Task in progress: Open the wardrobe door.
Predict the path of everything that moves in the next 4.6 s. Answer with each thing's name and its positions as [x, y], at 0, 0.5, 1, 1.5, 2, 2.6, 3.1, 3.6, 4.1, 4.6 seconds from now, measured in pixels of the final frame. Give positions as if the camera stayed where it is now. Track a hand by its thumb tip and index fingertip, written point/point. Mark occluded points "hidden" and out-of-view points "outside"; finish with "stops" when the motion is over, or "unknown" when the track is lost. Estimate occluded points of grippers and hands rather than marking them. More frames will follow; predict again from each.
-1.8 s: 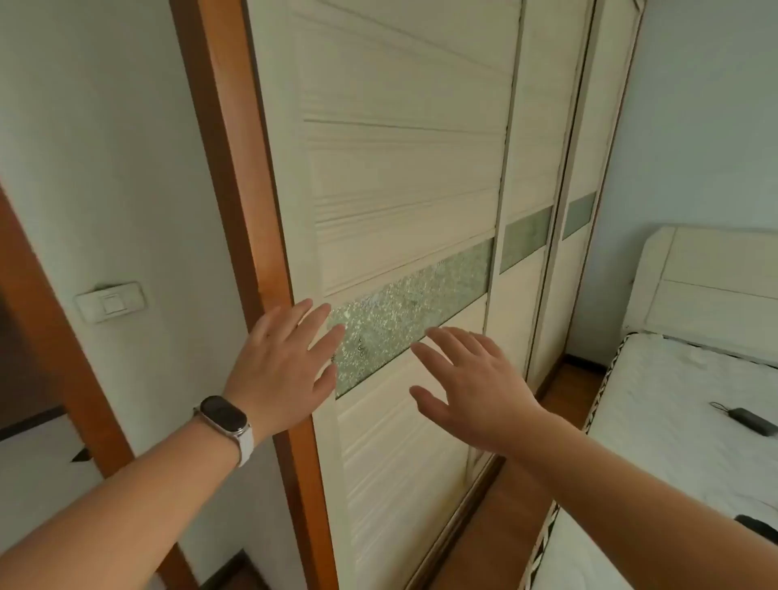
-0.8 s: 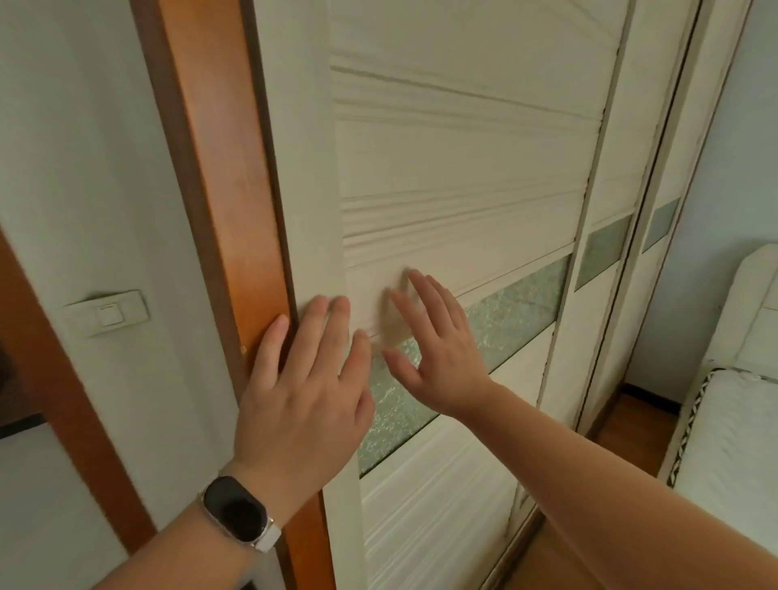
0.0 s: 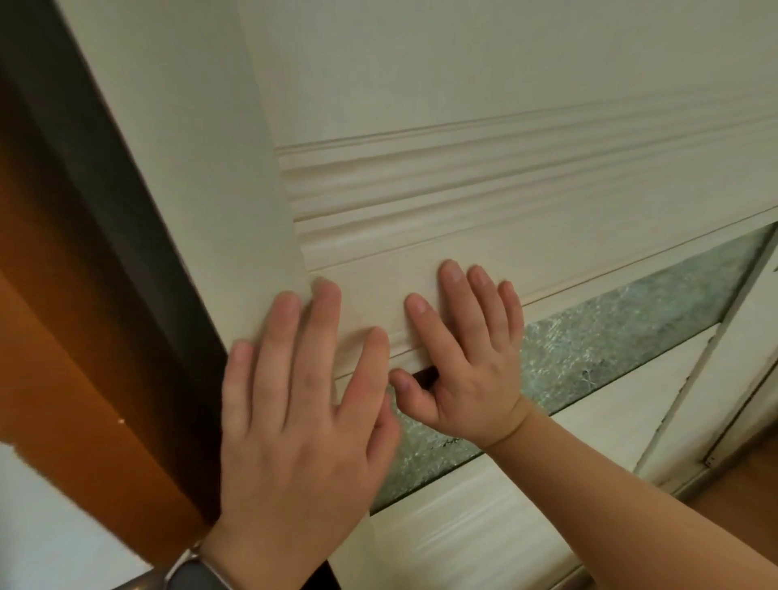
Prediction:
cream sliding wardrobe door with glass strip: [529, 195] [616, 177] [659, 168] [695, 174] [721, 167] [773, 151] outside outside [624, 422] [624, 422]
left hand: [375, 384]/[359, 329] [470, 338]/[477, 289] [540, 313]/[551, 268] [598, 284]/[603, 250] [656, 268]/[660, 236] [745, 232]/[746, 208] [771, 222]/[769, 202] outside [677, 332]/[685, 298] [518, 409]/[512, 379]
right hand: [393, 360]/[417, 279] [506, 313]/[539, 240] [569, 289]/[593, 226] [612, 269]/[633, 210] [669, 250]/[692, 197] [754, 216]/[773, 169] outside outside [746, 310]/[739, 276] [567, 395]/[558, 366]

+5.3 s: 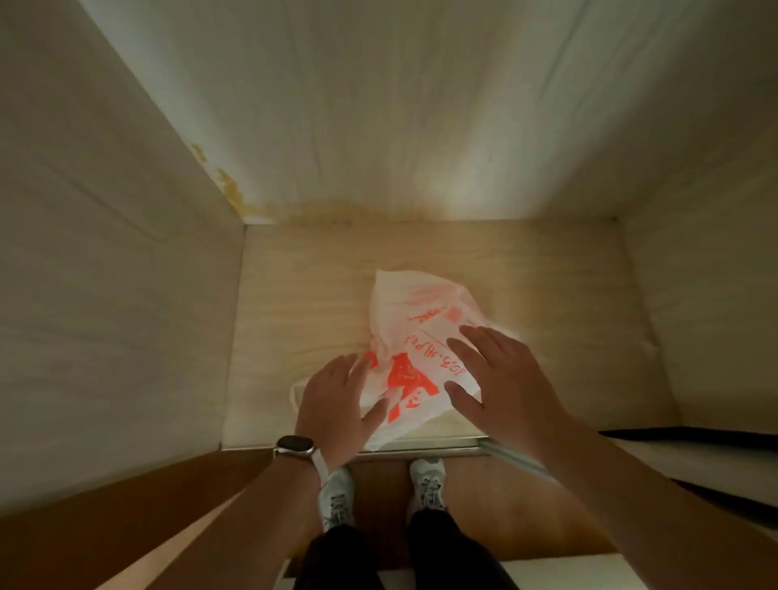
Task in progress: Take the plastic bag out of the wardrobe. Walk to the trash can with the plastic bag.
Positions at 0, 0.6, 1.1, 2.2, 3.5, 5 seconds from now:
white plastic bag with red print: [416, 347] [416, 347] [429, 332] [362, 351] outside hidden
left hand: [388, 399]/[371, 364] [394, 444]/[367, 387] [377, 414]/[370, 407] [323, 385]/[300, 396] unknown
right hand: [449, 382]/[452, 345] [411, 389]/[409, 359] [415, 388]/[415, 358] [362, 405]/[374, 351] unknown

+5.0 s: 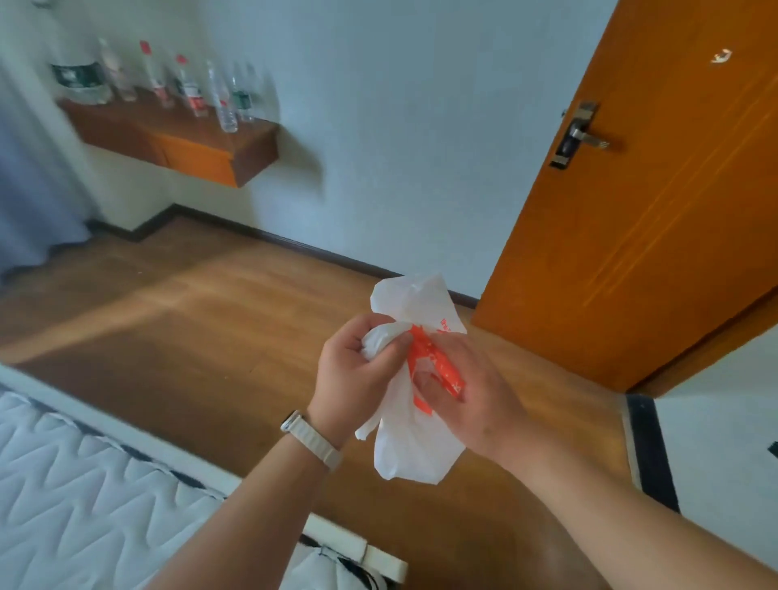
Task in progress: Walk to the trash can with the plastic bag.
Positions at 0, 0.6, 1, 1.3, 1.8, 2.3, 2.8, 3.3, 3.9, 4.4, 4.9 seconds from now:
white plastic bag with red print: [413, 371] [341, 291] [377, 216] [372, 185] [271, 161] [123, 128] [44, 116] [24, 71] outside outside outside
left hand: [407, 335]/[404, 335] [330, 270]/[329, 266] [361, 199]/[359, 196] [359, 166]/[356, 166] [250, 144]/[246, 144] [99, 107]/[94, 102] [11, 96]/[10, 86] outside outside outside outside
right hand: [412, 371]/[415, 332] [345, 295]/[332, 268] [380, 222]/[362, 203] [376, 191]/[357, 173] [274, 161]/[259, 148] [125, 130]/[112, 117] [47, 116]/[26, 104] [24, 72]/[6, 66] outside outside outside

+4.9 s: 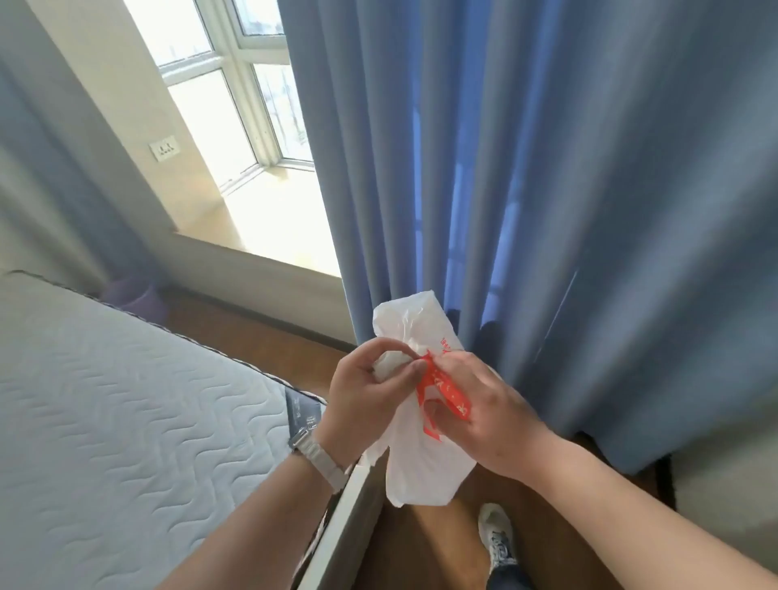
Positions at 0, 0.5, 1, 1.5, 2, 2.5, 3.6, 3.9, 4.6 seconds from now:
white plastic bag with red print: [421, 395] [444, 246] [367, 227] [254, 197] [187, 206] [163, 169] [59, 167] [42, 166] [34, 159]
left hand: [429, 361]/[423, 358] [446, 236]/[439, 223] [363, 204]/[355, 200] [245, 183]/[239, 179] [171, 188]/[163, 190] [152, 154]/[144, 153] [52, 161]/[46, 157] [31, 156]/[28, 158] [28, 148]/[25, 151]
right hand: [425, 398]/[424, 354] [440, 255]/[430, 230] [370, 232]/[356, 217] [259, 200]/[244, 187] [194, 210]/[176, 203] [168, 173]/[155, 173] [65, 168]/[63, 170] [49, 169]/[46, 169] [46, 165]/[37, 163]

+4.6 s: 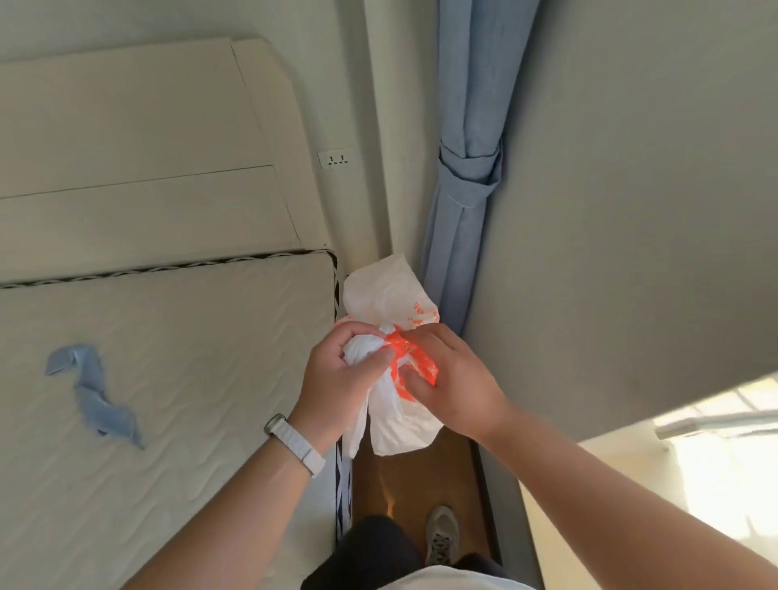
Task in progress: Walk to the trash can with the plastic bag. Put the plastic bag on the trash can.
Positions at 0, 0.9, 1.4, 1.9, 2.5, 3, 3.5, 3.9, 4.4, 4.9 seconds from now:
white plastic bag with red print: [391, 355] [387, 273] [387, 312] [398, 349] [402, 349] [405, 350] [403, 348] [404, 352] [402, 350] [412, 351]
left hand: [395, 350]/[387, 340] [383, 270]/[381, 264] [387, 308]/[386, 301] [399, 333]/[399, 330] [408, 352]/[411, 347] [412, 359]/[415, 356] [399, 337]/[397, 342] [400, 332]/[397, 343] [396, 324]/[388, 334] [411, 341]/[408, 335]
right hand: [405, 369]/[398, 334] [389, 283]/[391, 269] [390, 320]/[392, 312] [401, 345]/[405, 335] [408, 356]/[410, 353] [411, 360]/[410, 360] [435, 359]/[433, 363] [447, 353]/[445, 351] [428, 356]/[431, 358] [435, 352]/[438, 355]

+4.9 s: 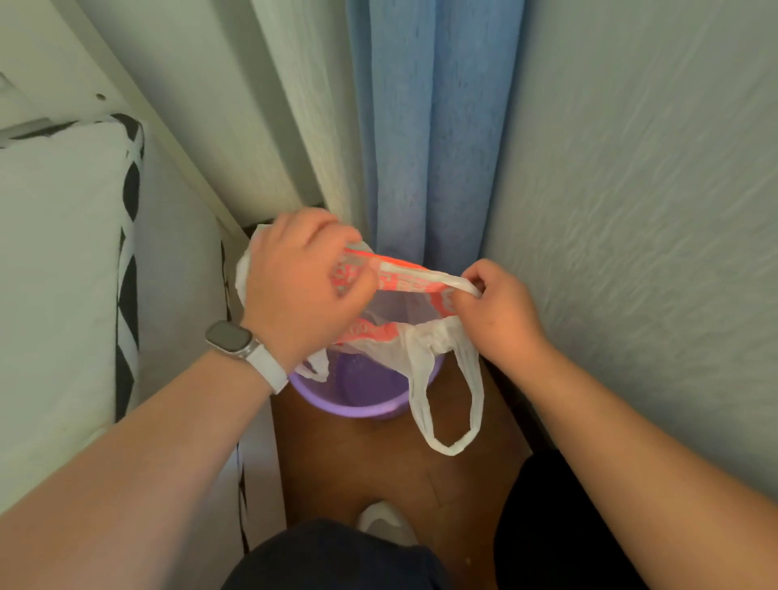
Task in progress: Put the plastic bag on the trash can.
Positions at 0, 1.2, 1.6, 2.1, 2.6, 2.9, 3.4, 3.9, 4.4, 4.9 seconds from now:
white plastic bag with red print: [383, 302] [359, 329] [356, 331] [356, 318] [348, 333] [356, 343] [386, 325] [376, 336] [371, 354] [363, 343]
left hand: [370, 258]/[357, 244] [388, 332]/[389, 296] [370, 276]/[372, 295] [322, 249]/[321, 273] [327, 323]/[260, 292] [323, 340]/[309, 322] [374, 315]/[382, 311] [361, 334]/[351, 311] [326, 366]/[289, 303] [342, 318]/[331, 330]
right hand: [447, 287]/[458, 293] [437, 316]/[434, 328] [419, 304]/[405, 283] [434, 305]/[413, 275] [421, 303]/[418, 275] [429, 310]/[421, 278] [441, 318]/[431, 291] [434, 323]/[426, 289] [449, 335]/[439, 310] [380, 373]/[369, 343]

